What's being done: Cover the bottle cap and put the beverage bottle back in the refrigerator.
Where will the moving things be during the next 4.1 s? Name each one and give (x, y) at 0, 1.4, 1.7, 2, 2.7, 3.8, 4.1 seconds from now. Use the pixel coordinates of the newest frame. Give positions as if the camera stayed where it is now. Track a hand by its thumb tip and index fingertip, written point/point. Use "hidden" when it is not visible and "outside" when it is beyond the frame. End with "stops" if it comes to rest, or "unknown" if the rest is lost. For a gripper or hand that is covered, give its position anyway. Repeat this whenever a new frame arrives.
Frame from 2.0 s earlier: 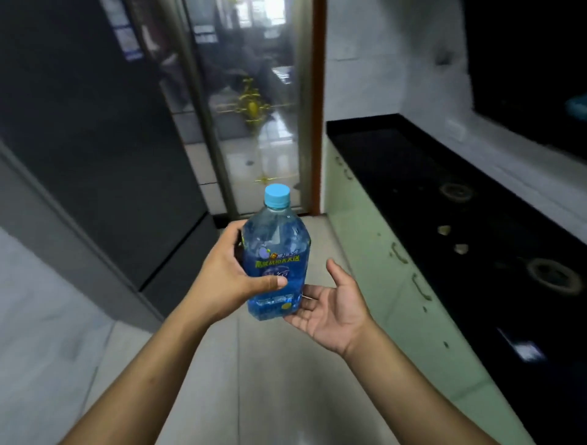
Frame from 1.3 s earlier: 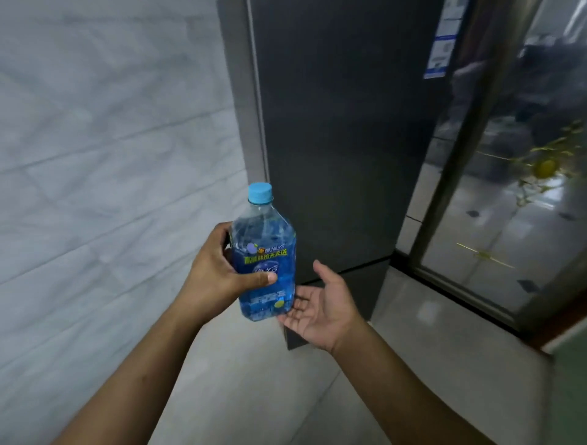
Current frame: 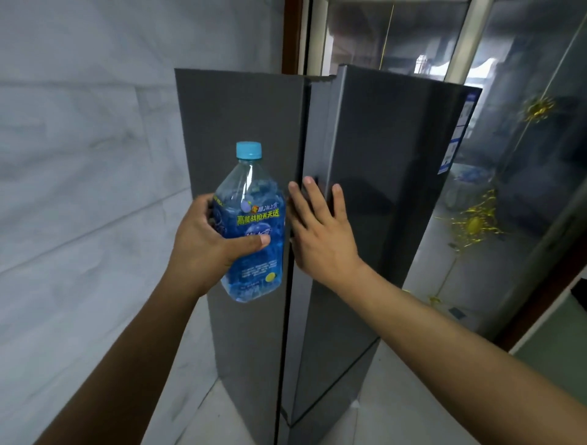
blue beverage bottle: (249, 228) (353, 275) (387, 272) (416, 247) (355, 189) (339, 181) (344, 179)
dark gray upper refrigerator door: (377, 220) (519, 289) (536, 285) (540, 273) (540, 237) (539, 248) (534, 254)
left hand: (267, 239)/(235, 203) (371, 296)/(346, 245) (402, 290)/(377, 243) (427, 261)/(401, 224) (366, 193)/(345, 178) (346, 183)/(331, 180) (438, 165)/(441, 161)
right hand: (297, 238)/(291, 198) (458, 236)/(479, 198) (544, 242)/(548, 234) (501, 215)/(526, 199) (470, 191)/(475, 181) (482, 194)/(499, 189) (482, 193)/(493, 189)

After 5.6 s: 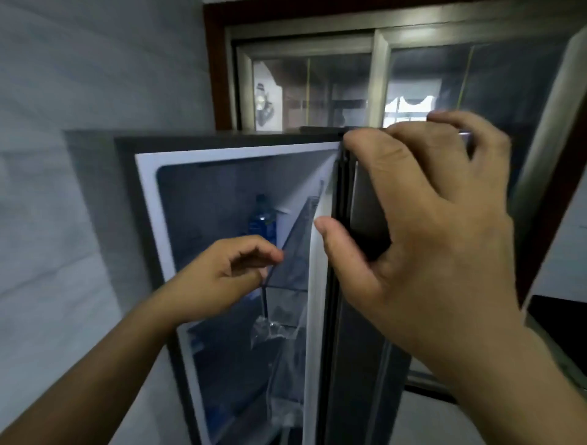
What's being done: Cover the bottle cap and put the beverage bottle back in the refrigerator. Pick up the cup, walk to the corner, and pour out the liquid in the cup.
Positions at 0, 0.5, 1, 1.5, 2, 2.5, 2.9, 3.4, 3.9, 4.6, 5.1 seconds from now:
dark gray upper refrigerator door: (353, 321) (307, 298) (314, 288) (299, 280) stops
left hand: (269, 271)/(282, 260) (142, 259)/(114, 197) (154, 257)/(113, 202) (195, 362)/(172, 307) outside unknown
right hand: (325, 212)/(346, 133) (126, 198)/(138, 139) (112, 204)/(117, 164) (202, 363)/(213, 336) outside unknown

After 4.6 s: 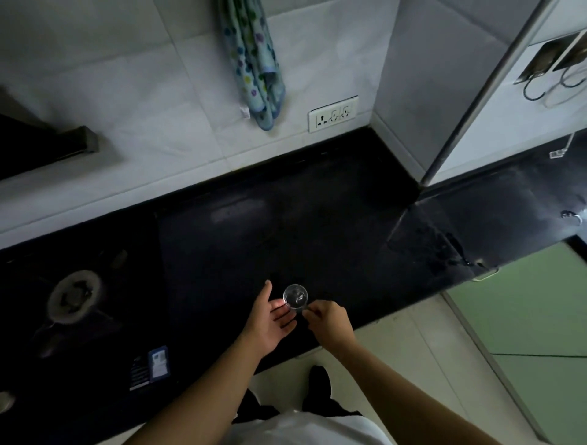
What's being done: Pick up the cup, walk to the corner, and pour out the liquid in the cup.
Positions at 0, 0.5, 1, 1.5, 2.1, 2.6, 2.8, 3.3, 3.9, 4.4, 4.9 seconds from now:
small clear glass cup: (295, 297) (242, 312) (110, 410) outside outside outside outside outside outside outside outside
left hand: (271, 282)/(290, 302) (231, 314)/(239, 315) (94, 422)/(105, 423) outside outside outside outside outside outside outside outside
right hand: (305, 313)/(307, 323) (255, 327)/(260, 339) (131, 419)/(146, 425) outside outside outside outside outside outside outside outside

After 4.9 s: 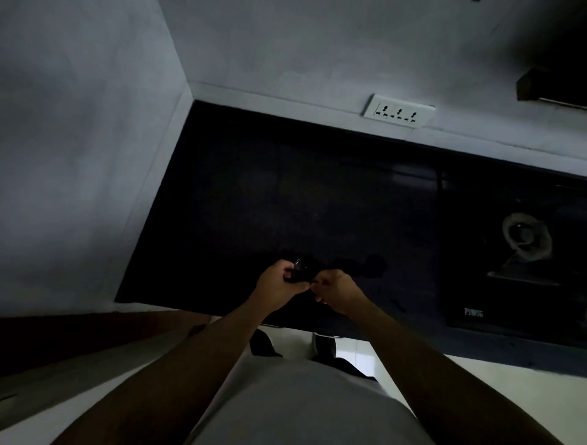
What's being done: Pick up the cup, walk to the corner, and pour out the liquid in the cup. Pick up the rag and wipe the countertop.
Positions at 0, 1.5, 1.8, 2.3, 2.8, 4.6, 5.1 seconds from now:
left hand: (308, 286)/(295, 270) (579, 425)/(563, 378) outside outside outside outside outside
right hand: (313, 288)/(318, 295) outside outside outside outside outside unknown

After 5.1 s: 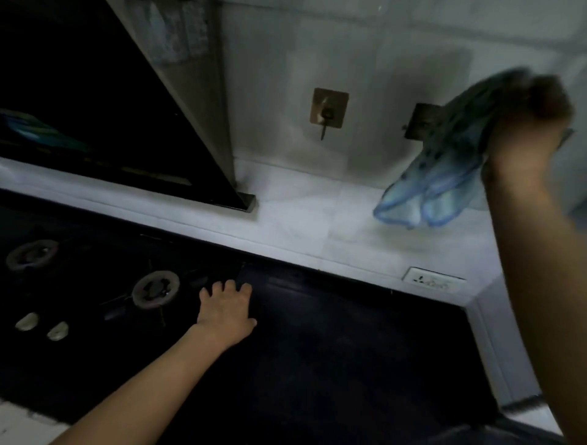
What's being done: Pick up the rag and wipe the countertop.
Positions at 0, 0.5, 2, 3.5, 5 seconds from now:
blue dotted rag: (415, 271) (441, 354) (377, 372) (386, 412) outside
left hand: (257, 318)/(246, 285) (284, 356)/(276, 321) (245, 406)/(223, 394) (244, 406)/(225, 392) (253, 440)/(232, 413)

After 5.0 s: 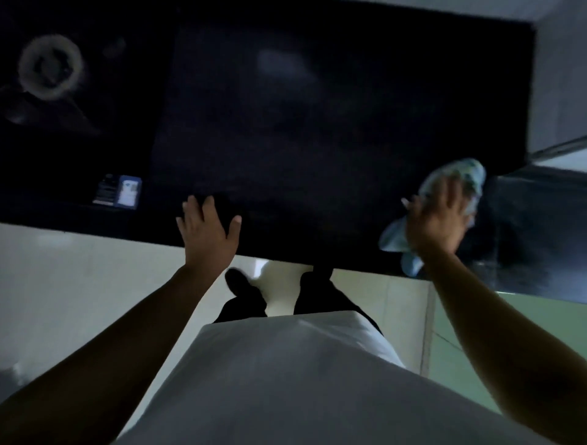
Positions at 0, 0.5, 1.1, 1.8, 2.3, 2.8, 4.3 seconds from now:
blue dotted rag: (437, 211) (483, 240) (422, 197) (337, 188) outside hidden outside
left hand: (235, 220)/(209, 201) (289, 223)/(256, 200) (268, 225)/(251, 200) (327, 171)/(327, 120) outside unknown
right hand: (414, 200)/(442, 183) (455, 223)/(484, 221) (413, 210)/(419, 183) (362, 165)/(359, 164) outside unknown

